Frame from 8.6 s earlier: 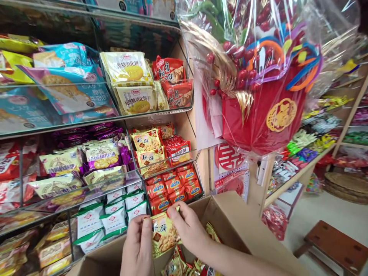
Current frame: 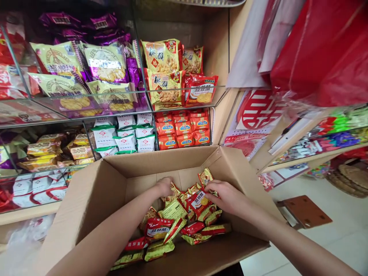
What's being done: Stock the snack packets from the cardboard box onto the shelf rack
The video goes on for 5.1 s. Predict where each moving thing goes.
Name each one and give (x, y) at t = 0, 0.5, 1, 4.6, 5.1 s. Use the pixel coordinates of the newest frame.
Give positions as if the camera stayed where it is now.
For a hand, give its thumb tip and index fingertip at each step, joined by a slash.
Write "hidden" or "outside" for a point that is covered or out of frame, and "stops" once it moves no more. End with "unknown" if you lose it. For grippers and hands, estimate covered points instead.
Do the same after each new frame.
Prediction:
cardboard box: (158, 219) (158, 219) (158, 219) (158, 219) (182, 168)
yellow walnut cookie packet: (171, 193) (191, 180) (182, 167) (187, 53) (187, 53)
left hand: (178, 188)/(177, 184) (196, 164)/(189, 154) (165, 147)/(169, 152) unknown
right hand: (207, 194)/(205, 195) (192, 156)/(199, 169) (197, 148)/(199, 158) unknown

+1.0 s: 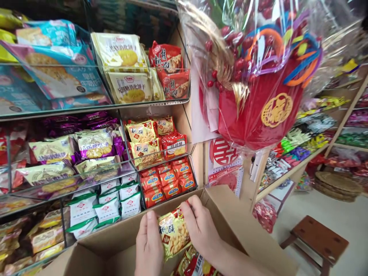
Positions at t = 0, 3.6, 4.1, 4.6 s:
cardboard box: (173, 249) (173, 249) (183, 224) (159, 249)
yellow walnut cookie packet: (173, 232) (164, 126) stops

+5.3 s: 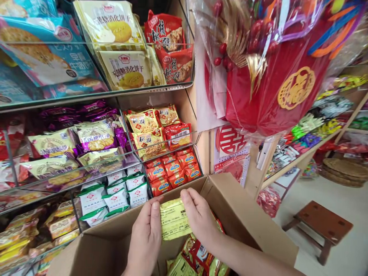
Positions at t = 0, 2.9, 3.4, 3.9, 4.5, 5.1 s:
yellow walnut cookie packet: (174, 219) (165, 116) (164, 116) (170, 113) (176, 220) (169, 270)
red walnut cookie packet: (202, 255) (202, 255) (202, 255) (202, 255) (208, 253) (198, 246)
right hand: (183, 194)/(185, 209) (169, 116)/(165, 108) (167, 116)/(170, 107) (190, 110)/(185, 110) (207, 250)/(199, 230) (208, 267)/(198, 238)

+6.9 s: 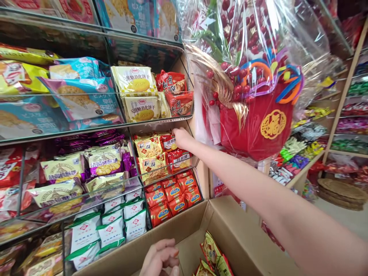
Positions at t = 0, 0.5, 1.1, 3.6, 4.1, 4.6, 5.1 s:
red walnut cookie packet: (169, 141) (170, 143) (179, 145) hidden hidden hidden hidden
red walnut cookie packet: hidden hidden outside (171, 141) (170, 143) (171, 142) (179, 144)
right hand: (178, 141)/(173, 136) (181, 141)/(174, 134) outside (180, 141)/(175, 136) (181, 140)/(176, 136) (173, 150)/(176, 142) (201, 275)/outside

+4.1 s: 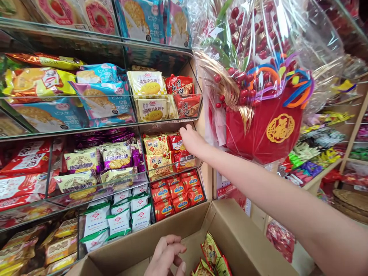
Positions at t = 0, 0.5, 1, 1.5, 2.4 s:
red walnut cookie packet: (177, 142) (177, 141) (185, 143) stops
right hand: (187, 140)/(182, 136) (179, 149)/(182, 141) (201, 268)/(204, 272) outside unknown

